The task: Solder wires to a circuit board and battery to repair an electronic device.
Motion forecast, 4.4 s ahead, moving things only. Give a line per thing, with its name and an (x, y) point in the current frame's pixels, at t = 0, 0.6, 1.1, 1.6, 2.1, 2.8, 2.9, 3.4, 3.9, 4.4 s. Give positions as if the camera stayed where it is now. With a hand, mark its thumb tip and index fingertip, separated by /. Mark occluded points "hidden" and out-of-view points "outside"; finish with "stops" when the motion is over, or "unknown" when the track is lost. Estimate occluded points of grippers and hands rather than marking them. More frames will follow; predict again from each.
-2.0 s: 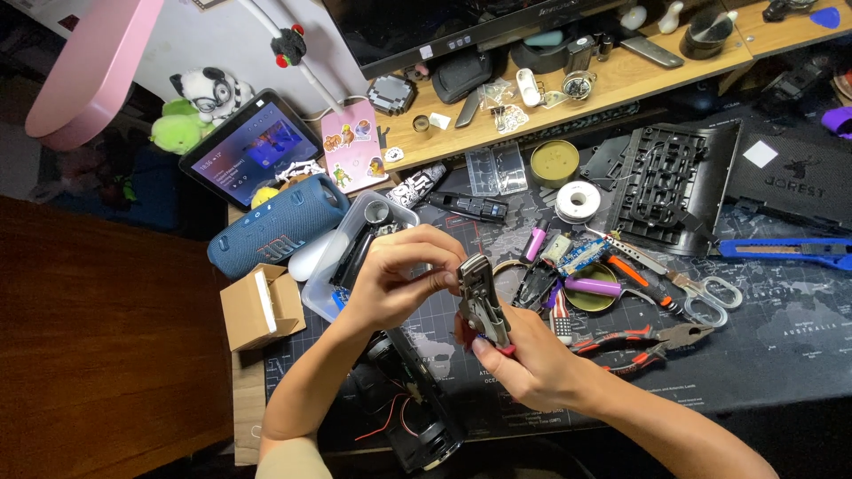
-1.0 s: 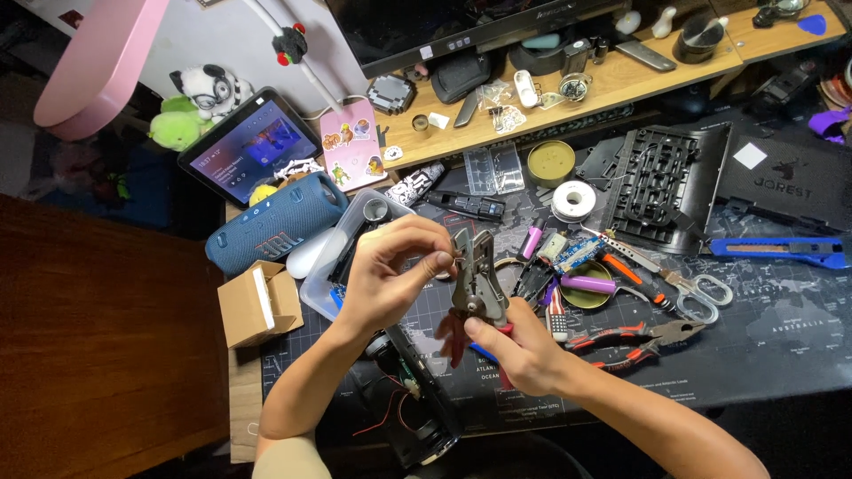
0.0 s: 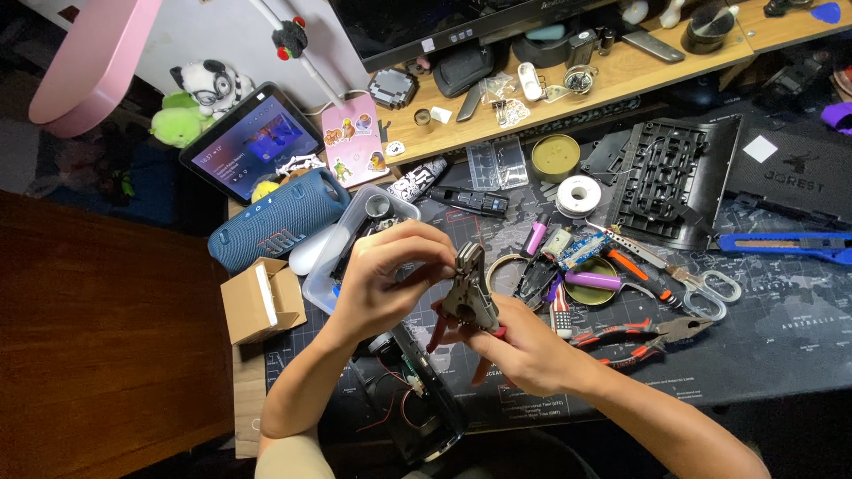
red-handled wire stripper: (469, 301) (835, 329) (792, 295) stops
short thin wire: (455, 269) hidden hidden (531, 309) (530, 314) hidden hidden hidden hidden hidden
left hand: (451, 265)/(454, 267) (464, 281)/(464, 287) (514, 299)/(516, 293) (516, 303)/(526, 306) (523, 307)/(531, 311) (522, 312)/(529, 301) (522, 307)/(525, 296) (565, 222)/(564, 218) (603, 190)/(594, 186) (606, 127)/(610, 136)
right hand: (461, 334)/(432, 322) (776, 324)/(848, 289) (678, 302)/(700, 279) (537, 310)/(542, 316) (533, 310)/(536, 316) (746, 302)/(735, 305) outside outside outside outside

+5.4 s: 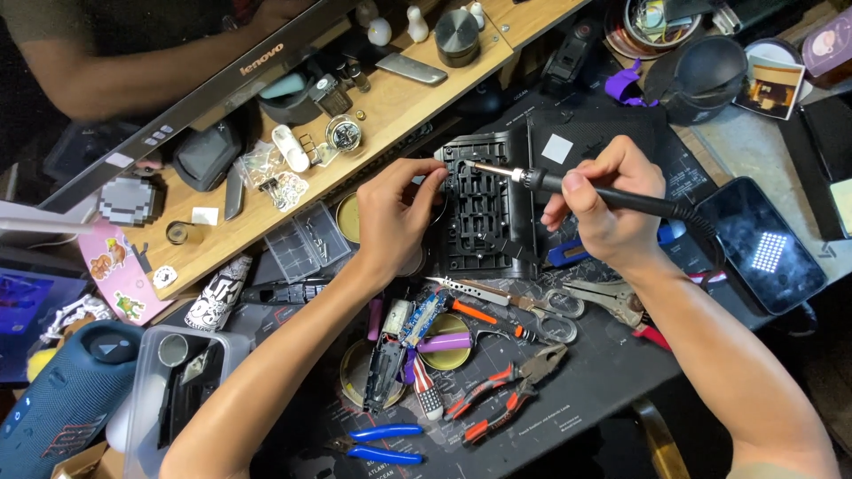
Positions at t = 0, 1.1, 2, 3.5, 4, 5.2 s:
black soldering iron: (586, 190) (575, 194) (576, 193) (578, 195) (578, 196) (604, 214)
left hand: (442, 170)/(444, 167) (447, 168)/(451, 165) (447, 167)/(451, 163) (449, 170)/(453, 166) (449, 170)/(454, 168) (379, 166)/(389, 181)
right hand: (565, 171)/(579, 189) (565, 175)/(581, 192) (562, 174)/(574, 189) (561, 175)/(574, 190) (561, 177)/(574, 191) (594, 178)/(608, 180)

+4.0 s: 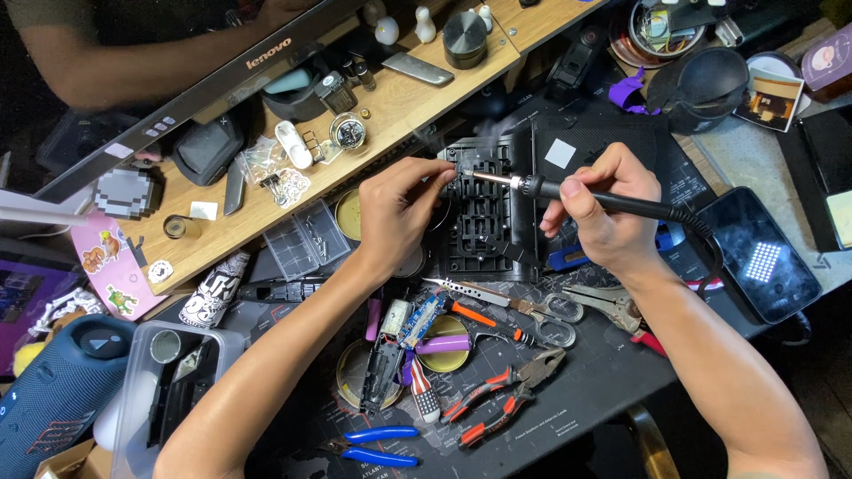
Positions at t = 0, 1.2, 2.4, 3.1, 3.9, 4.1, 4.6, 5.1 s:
black soldering iron: (583, 196) (601, 191) (547, 387) (553, 402) (528, 425) (513, 426) (510, 428) (509, 433)
short thin wire: (457, 169) hidden hidden hidden (419, 356) (416, 355) stops
left hand: (452, 169)/(457, 167) (386, 161)/(395, 176) (403, 345)/(400, 341) (412, 334)/(411, 330) (411, 361)/(410, 357) (407, 362)/(407, 358) (404, 365)/(401, 358) (403, 366)/(400, 360)
right hand: (564, 178)/(576, 193) (596, 180)/(610, 183) (543, 392)/(561, 380) (544, 398)/(558, 397) (520, 432)/(531, 424) (512, 438)/(524, 425) (508, 436)/(521, 426) (514, 443)/(527, 435)

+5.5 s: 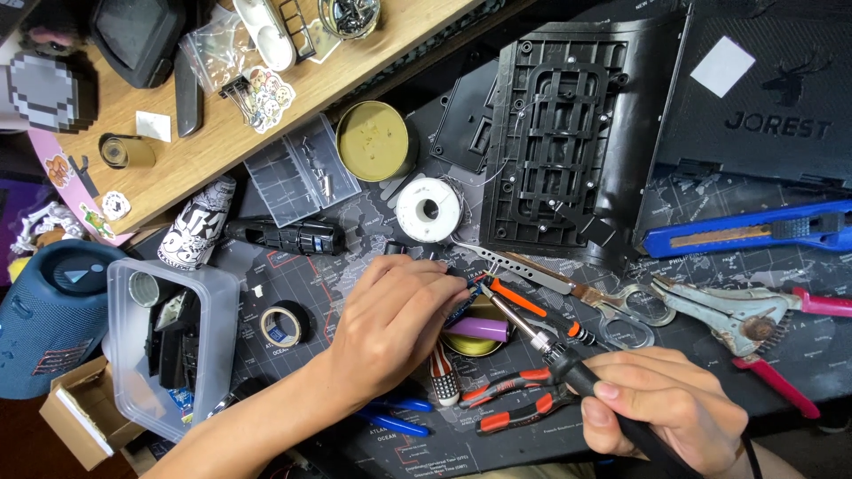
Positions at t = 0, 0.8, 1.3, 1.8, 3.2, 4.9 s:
black soldering iron: (583, 381) (580, 383) (578, 382) (576, 382) (734, 341) hidden
blue circuit board with attached motor assembly: (461, 305) (461, 305) (461, 305) (461, 305) (473, 283) (476, 259)
left hand: (465, 293)/(459, 286) (467, 297)/(460, 289) (467, 298)/(460, 289) (467, 298)/(460, 289) (453, 258)/(468, 241) (398, 244)/(387, 237)
right hand: (586, 393)/(607, 390) (578, 393)/(601, 391) (577, 393)/(598, 389) (576, 393)/(598, 391) (775, 375)/(816, 359) outside

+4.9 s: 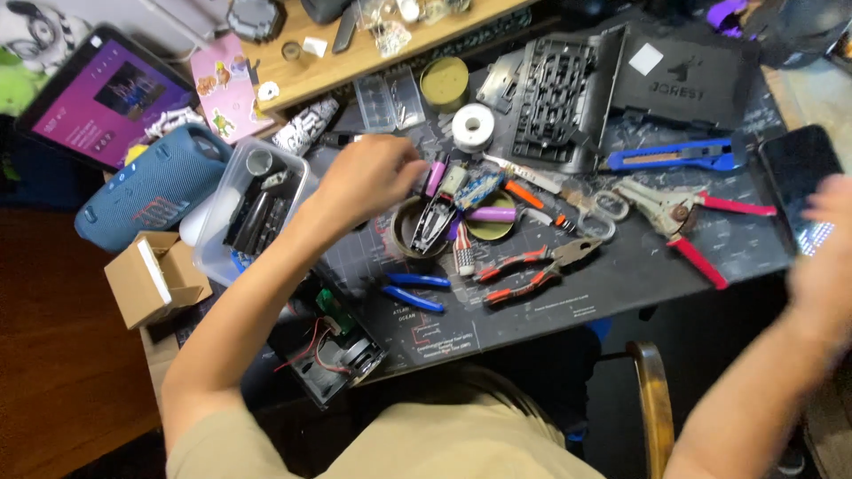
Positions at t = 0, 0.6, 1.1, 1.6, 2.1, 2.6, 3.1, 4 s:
purple battery with black strip: (435, 177) (432, 157) (424, 159) (415, 162) (419, 157) (420, 172) (424, 184) (431, 195)
left hand: (423, 167)/(413, 167) (436, 159)/(430, 155) (418, 154)/(436, 154) (407, 163)/(432, 151) (420, 167)/(432, 147) (421, 183)/(424, 154) (427, 199)/(423, 170) (439, 211)/(427, 190)
right hand: (782, 190)/(811, 146) (493, 186)/(491, 157) (494, 188)/(495, 170) (476, 178)/(474, 154) (447, 168)/(442, 168) (455, 179)/(454, 187) (464, 177)/(465, 188) (471, 182)/(470, 182)

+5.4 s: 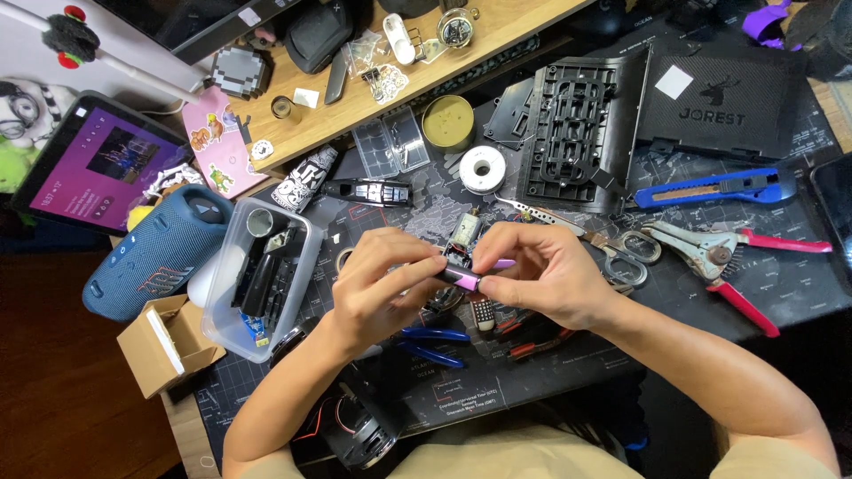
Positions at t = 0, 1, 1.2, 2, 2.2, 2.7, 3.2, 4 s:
purple battery with black strip: (457, 274) (459, 272) (458, 271) (461, 272) (462, 269) (463, 266) (454, 267) (365, 305)
left hand: (447, 271)/(447, 264) (439, 265)/(447, 266) (435, 271)/(446, 270) (441, 267)/(449, 272) (442, 265)/(449, 268) (443, 265)/(451, 265) (452, 272)/(455, 255) (363, 316)/(370, 287)
right hand: (480, 285)/(478, 271) (479, 283)/(482, 272) (479, 287)/(482, 276) (483, 285)/(486, 275) (484, 280)/(485, 271) (482, 274)/(485, 268) (473, 275)/(473, 255) (488, 237)/(474, 218)

